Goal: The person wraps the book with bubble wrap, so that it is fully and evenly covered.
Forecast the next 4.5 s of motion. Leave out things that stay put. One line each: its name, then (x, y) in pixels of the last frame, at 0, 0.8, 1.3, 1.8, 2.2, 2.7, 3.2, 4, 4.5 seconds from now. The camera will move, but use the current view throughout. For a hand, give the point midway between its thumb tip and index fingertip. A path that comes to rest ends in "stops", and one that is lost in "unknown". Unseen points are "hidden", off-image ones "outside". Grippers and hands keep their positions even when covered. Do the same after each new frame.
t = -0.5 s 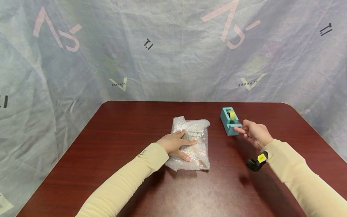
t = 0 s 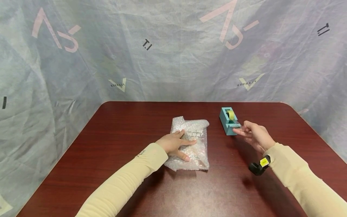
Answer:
strip of clear tape: (239, 125) (238, 127) (236, 125) (238, 126) (239, 126) (239, 128) (240, 134) stops
right hand: (246, 129) (240, 134) (238, 129) (245, 131) (246, 132) (241, 134) (242, 142) stops

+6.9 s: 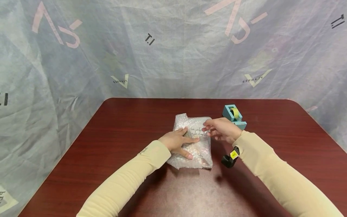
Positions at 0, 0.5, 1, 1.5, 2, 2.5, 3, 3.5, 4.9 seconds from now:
strip of clear tape: (203, 127) (200, 124) (199, 131) (198, 130) (197, 132) (196, 133) (194, 132) stops
right hand: (204, 127) (199, 118) (197, 124) (196, 125) (197, 132) (199, 133) (195, 131) (196, 131) (194, 128)

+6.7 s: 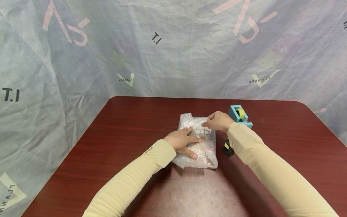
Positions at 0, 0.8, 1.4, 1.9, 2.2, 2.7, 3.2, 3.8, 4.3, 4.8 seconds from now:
right hand: (207, 128) (205, 129) (204, 131) (202, 131) (201, 131) (199, 132) (197, 128) stops

